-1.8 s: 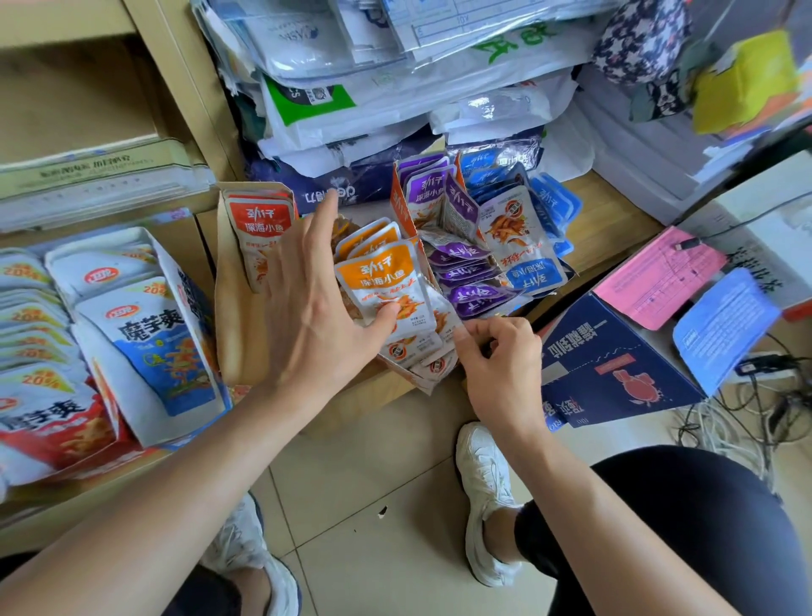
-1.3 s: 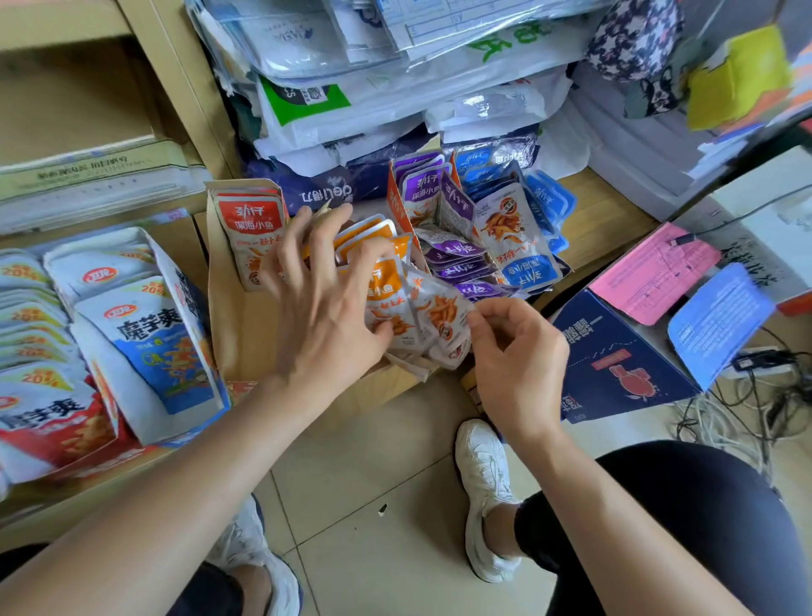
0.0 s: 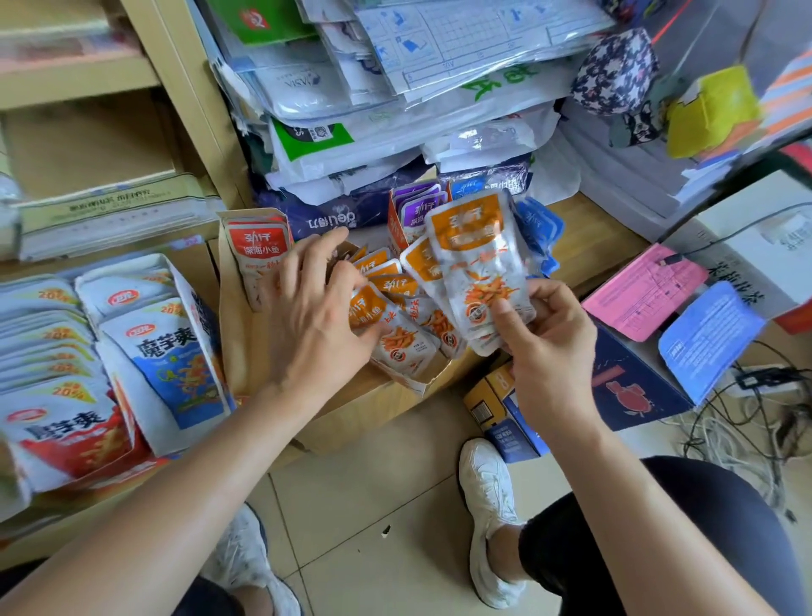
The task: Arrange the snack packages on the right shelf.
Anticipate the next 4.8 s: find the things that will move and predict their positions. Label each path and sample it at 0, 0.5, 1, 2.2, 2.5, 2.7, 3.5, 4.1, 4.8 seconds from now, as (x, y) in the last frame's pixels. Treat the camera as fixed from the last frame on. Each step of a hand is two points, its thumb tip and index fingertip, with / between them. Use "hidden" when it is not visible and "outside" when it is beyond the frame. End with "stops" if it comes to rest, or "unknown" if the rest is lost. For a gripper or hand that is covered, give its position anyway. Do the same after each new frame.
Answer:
cardboard box of orange snack packets: (396, 318) (382, 318) (369, 308) (369, 308) (369, 308) (369, 308) (369, 308) (369, 308) (381, 311)
bunch of orange snack packets: (475, 271) (407, 339) (396, 316) (389, 299) (382, 302) (394, 310) (411, 319) (426, 320) (409, 331)
left hand: (386, 325)/(355, 290) (363, 327)/(375, 283) (356, 332)/(355, 265) (365, 296)/(331, 233) (362, 304)/(341, 243) (381, 328)/(369, 265) (401, 340)/(380, 293) (418, 344)/(400, 291) (363, 322)/(358, 284)
right hand: (499, 298)/(512, 296) (427, 340)/(426, 325) (394, 348)/(403, 314) (401, 322)/(414, 290) (394, 326)/(405, 286) (396, 342)/(409, 290) (417, 344)/(418, 286) (425, 340)/(421, 254) (443, 367)/(419, 323)

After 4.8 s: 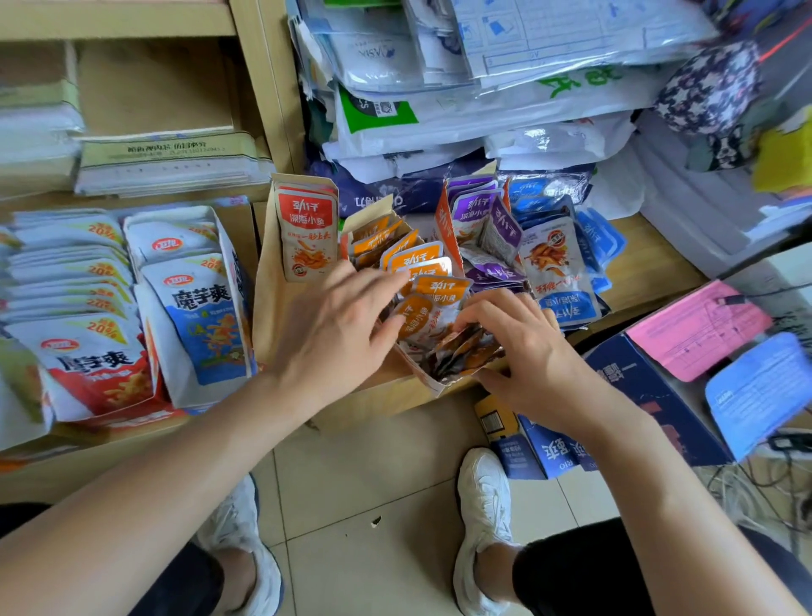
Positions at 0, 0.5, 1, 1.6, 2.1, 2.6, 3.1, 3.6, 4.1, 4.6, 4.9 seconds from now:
left hand: (398, 310)/(400, 271) (417, 270)/(418, 268) (416, 299)/(438, 288) (415, 325)/(439, 313) (408, 315)/(424, 295) (392, 291)/(385, 248) (402, 310)/(414, 291) (403, 318)/(405, 270) (385, 273)/(392, 266) (403, 314)/(416, 286) (422, 364)/(421, 296)
right hand: (472, 372)/(455, 322) (470, 378)/(464, 317) (465, 373)/(447, 303) (456, 376)/(447, 291) (454, 377)/(444, 311) (448, 373)/(443, 317) (446, 372)/(433, 281) (444, 369)/(426, 301) (446, 367)/(427, 305) (450, 369)/(436, 302) (455, 367)/(436, 291)

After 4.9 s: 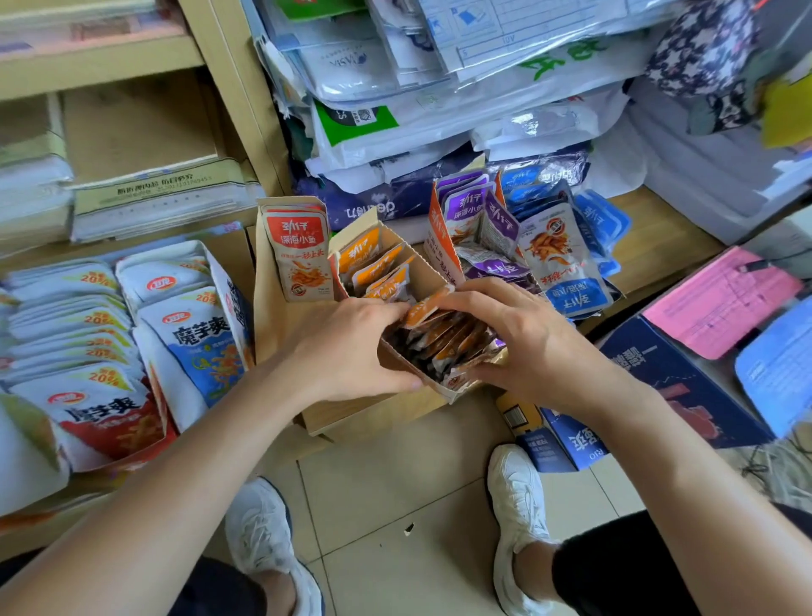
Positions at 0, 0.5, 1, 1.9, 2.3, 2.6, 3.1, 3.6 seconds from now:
cardboard box of orange snack packets: (411, 309) (411, 294) (409, 291) (412, 292) (415, 289) (407, 291) (393, 288) (385, 276)
left hand: (430, 374)/(422, 303) (409, 341)/(406, 256) (372, 297)/(391, 274) (383, 260)/(367, 257) (365, 229)/(354, 226) (367, 222)/(361, 230) (354, 257)/(362, 205) (378, 273)/(359, 246)
right hand: (465, 372)/(435, 297) (450, 334)/(447, 267) (435, 334)/(427, 246) (445, 330)/(430, 274) (444, 332)/(431, 277) (438, 333)/(418, 263) (411, 307)/(413, 224) (399, 311)/(417, 201)

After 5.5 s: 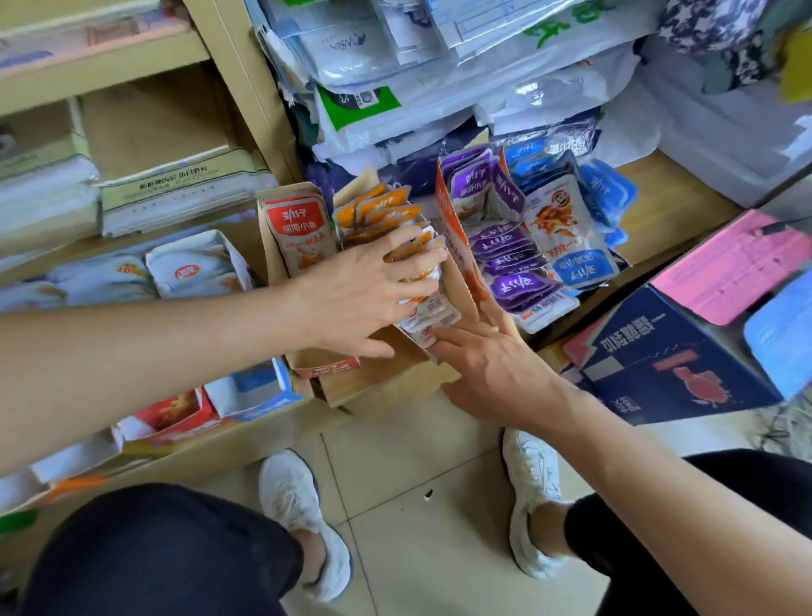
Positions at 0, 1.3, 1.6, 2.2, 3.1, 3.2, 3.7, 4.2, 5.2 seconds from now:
cardboard box of orange snack packets: (406, 267) (400, 290) (397, 291) (397, 288) (408, 283) (407, 283) (405, 281) (407, 284) (406, 298)
single orange snack packet: (431, 318) (434, 343) (432, 353) (452, 325) (493, 267) (461, 259) (437, 299) (433, 306) (414, 333)
left hand: (399, 340)/(401, 284) (437, 371)/(421, 320) (437, 370)/(412, 333) (440, 369)/(411, 334) (439, 352)/(409, 319) (440, 347)/(412, 313) (440, 339)/(395, 293) (420, 321)/(396, 258) (385, 349)/(350, 303)
right hand: (449, 394)/(438, 361) (448, 340)/(443, 336) (435, 359)/(455, 354) (437, 331)/(445, 336) (562, 264)/(559, 267) (518, 291)/(513, 291) (451, 355)/(447, 355) (442, 386)/(427, 332) (453, 339)/(465, 302)

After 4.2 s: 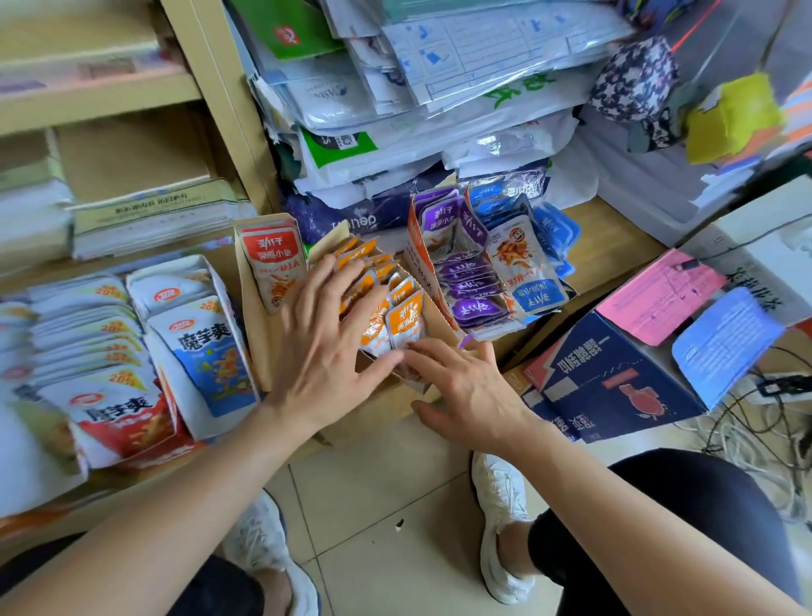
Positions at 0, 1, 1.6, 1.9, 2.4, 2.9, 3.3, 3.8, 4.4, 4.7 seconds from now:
cardboard box of orange snack packets: (384, 309) (383, 320) (371, 319) (368, 316) (364, 314) (369, 320) stops
single orange snack packet: (407, 330) (390, 355) stops
left hand: (396, 343)/(374, 285) (364, 369)/(330, 326) (346, 338)/(304, 285) (363, 317)/(313, 253) (342, 313)/(318, 261) (346, 289)/(314, 229) (325, 300)/(316, 246) (370, 359)/(321, 286) (379, 385)/(329, 313) (352, 370)/(326, 321)
right hand: (416, 405)/(402, 354) (426, 360)/(437, 326) (402, 349)/(422, 282) (374, 341)/(399, 256) (378, 321)/(363, 246) (367, 307)/(362, 228) (382, 313)/(356, 247) (380, 365)/(383, 280) (387, 382)/(392, 292) (405, 352)/(408, 301)

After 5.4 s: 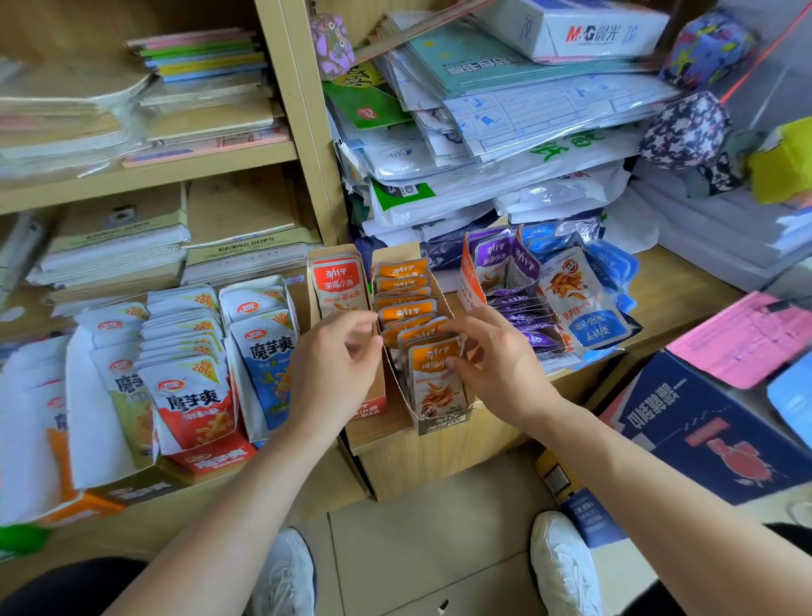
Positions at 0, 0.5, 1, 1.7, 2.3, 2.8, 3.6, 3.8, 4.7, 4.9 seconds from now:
cardboard box of orange snack packets: (420, 339) (420, 339) (420, 339) (422, 338) (419, 339) (421, 339) (404, 322) (409, 321) (432, 319) (432, 319)
cardboard box of purple snack packets: (514, 300) (514, 300) (514, 300) (514, 300) (514, 300) (514, 300) (514, 300) (514, 300) (488, 323) (486, 321)
left hand: (379, 337)/(379, 317) (393, 334)/(395, 324) (386, 315)/(388, 315) (364, 332)/(378, 295) (379, 370)/(379, 323) (396, 364)/(384, 315) (387, 404)/(392, 368) (417, 386)/(414, 349) (497, 384)/(498, 362) (468, 319)/(470, 300)
right hand: (448, 357)/(441, 325) (442, 349)/(442, 304) (451, 343)/(444, 308) (430, 359)/(442, 286) (447, 354)/(446, 324) (438, 372)/(447, 306) (430, 392)/(437, 341) (477, 373)/(474, 335) (525, 382)/(526, 365) (522, 389)/(521, 351)

